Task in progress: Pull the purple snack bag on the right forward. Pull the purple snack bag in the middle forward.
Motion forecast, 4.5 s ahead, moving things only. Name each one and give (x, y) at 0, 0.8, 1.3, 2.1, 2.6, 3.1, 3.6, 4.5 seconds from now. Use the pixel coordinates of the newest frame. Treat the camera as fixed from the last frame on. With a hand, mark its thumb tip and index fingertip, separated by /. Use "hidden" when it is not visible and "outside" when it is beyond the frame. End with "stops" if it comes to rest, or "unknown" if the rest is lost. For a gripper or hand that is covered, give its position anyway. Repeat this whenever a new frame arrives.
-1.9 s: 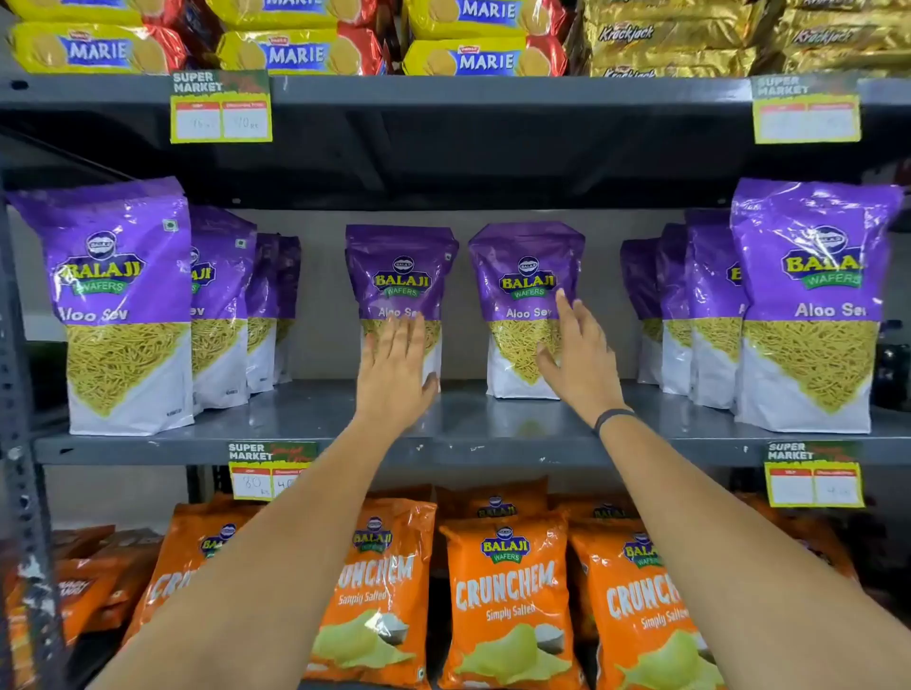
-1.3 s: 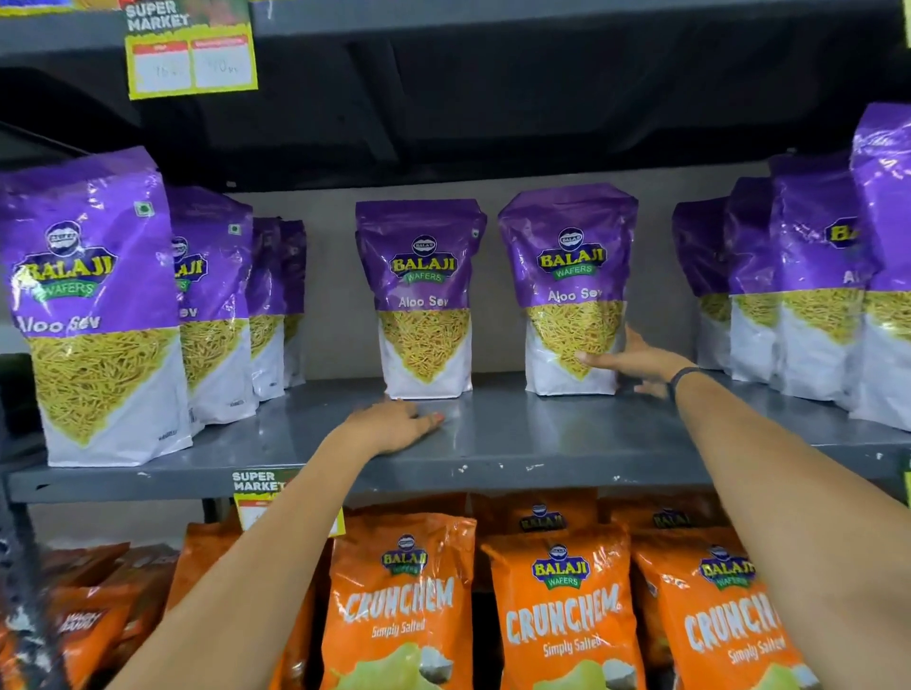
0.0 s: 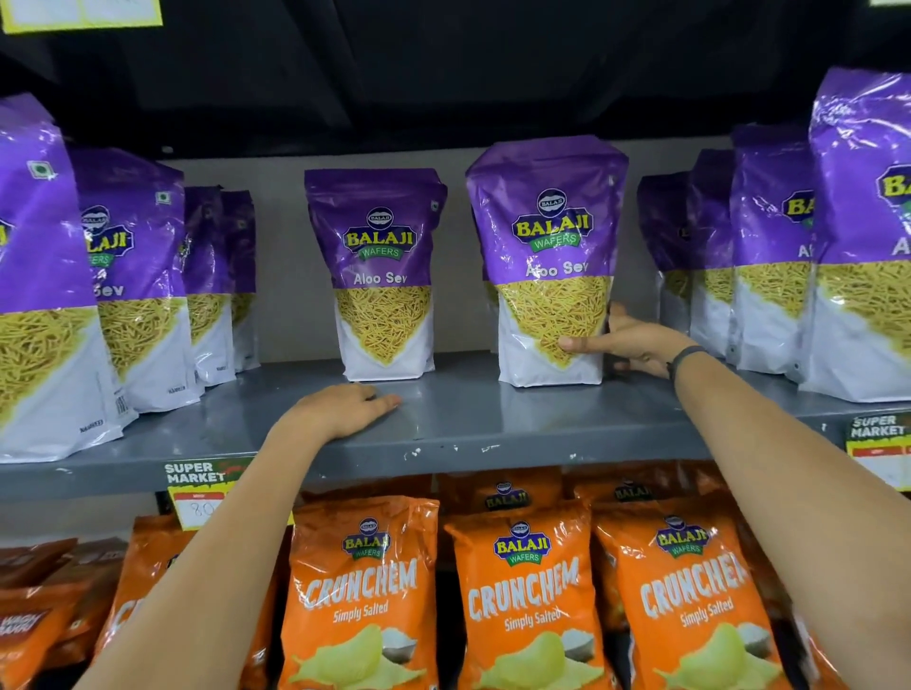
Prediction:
purple Balaji Aloo Sev bag: (549, 265) (562, 260) (578, 259) stops
left hand: (398, 394)/(379, 399) (399, 393)/(376, 391) (399, 394)/(375, 390) (398, 394)/(375, 387) (399, 393)/(377, 388) (398, 393)/(376, 389) (384, 393)/(361, 387) (297, 397)/(292, 399)
right hand: (558, 340)/(580, 309) (576, 365)/(600, 315) (606, 377)/(605, 312) (622, 387)/(618, 321) (629, 389)/(621, 320) (626, 383)/(620, 315) (597, 327)/(608, 292) unknown

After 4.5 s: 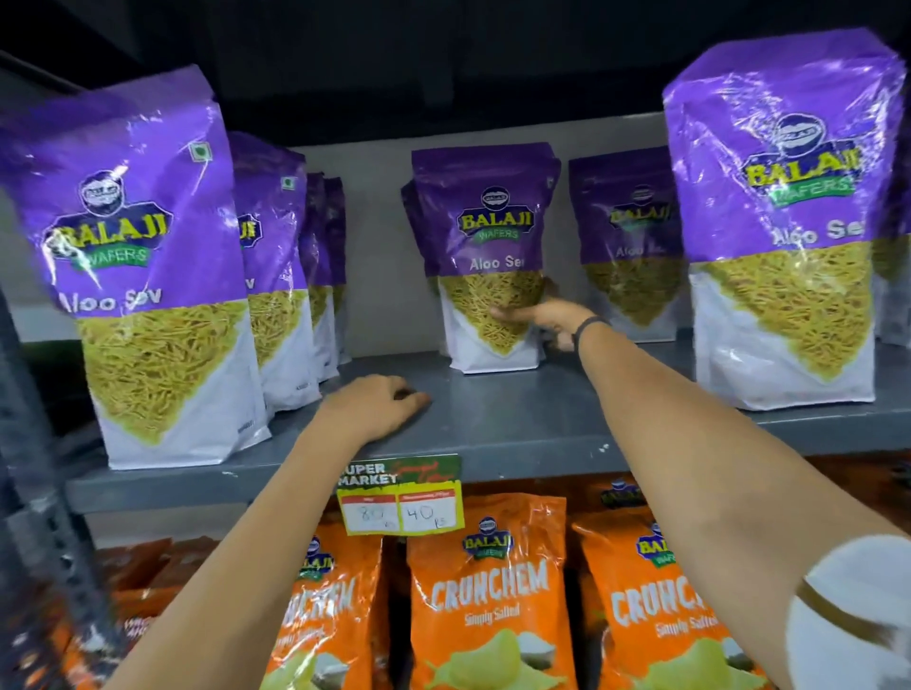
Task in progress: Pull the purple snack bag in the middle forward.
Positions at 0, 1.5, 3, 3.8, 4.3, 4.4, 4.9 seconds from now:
left hand: (428, 392)/(412, 395) (426, 392)/(410, 390) (407, 388)/(406, 384) stops

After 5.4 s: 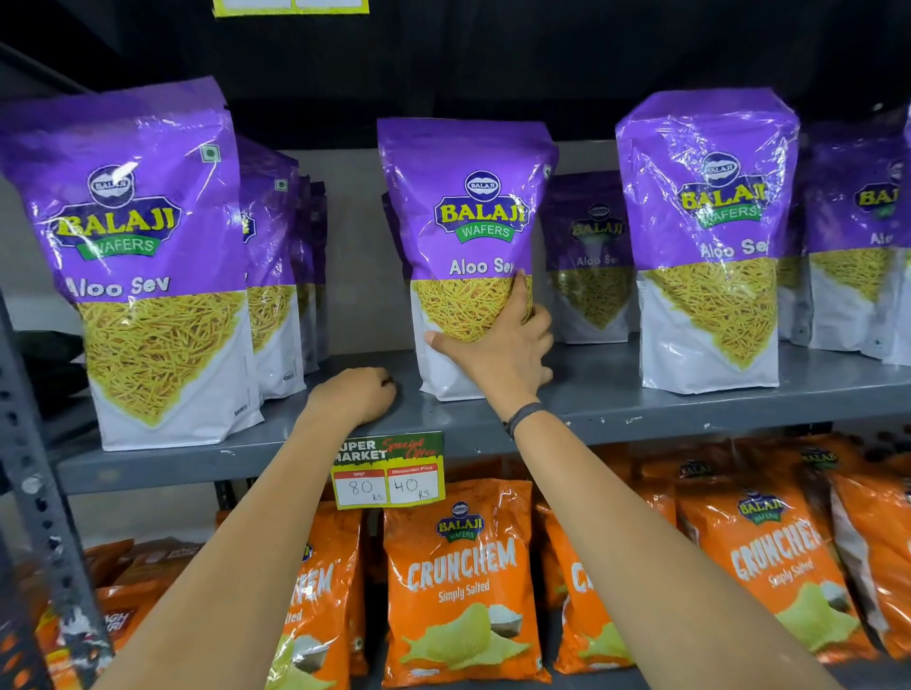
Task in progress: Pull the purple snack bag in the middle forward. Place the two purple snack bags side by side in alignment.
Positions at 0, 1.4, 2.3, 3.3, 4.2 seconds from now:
left hand: (391, 381)/(385, 381) (393, 382)/(389, 381) (395, 383)/(391, 385) (465, 313)/(381, 280) (552, 373)/(448, 311)
right hand: (425, 333)/(522, 275) (444, 372)/(555, 286) (480, 373)/(545, 286) (668, 316)/(724, 277) (665, 352)/(780, 293)

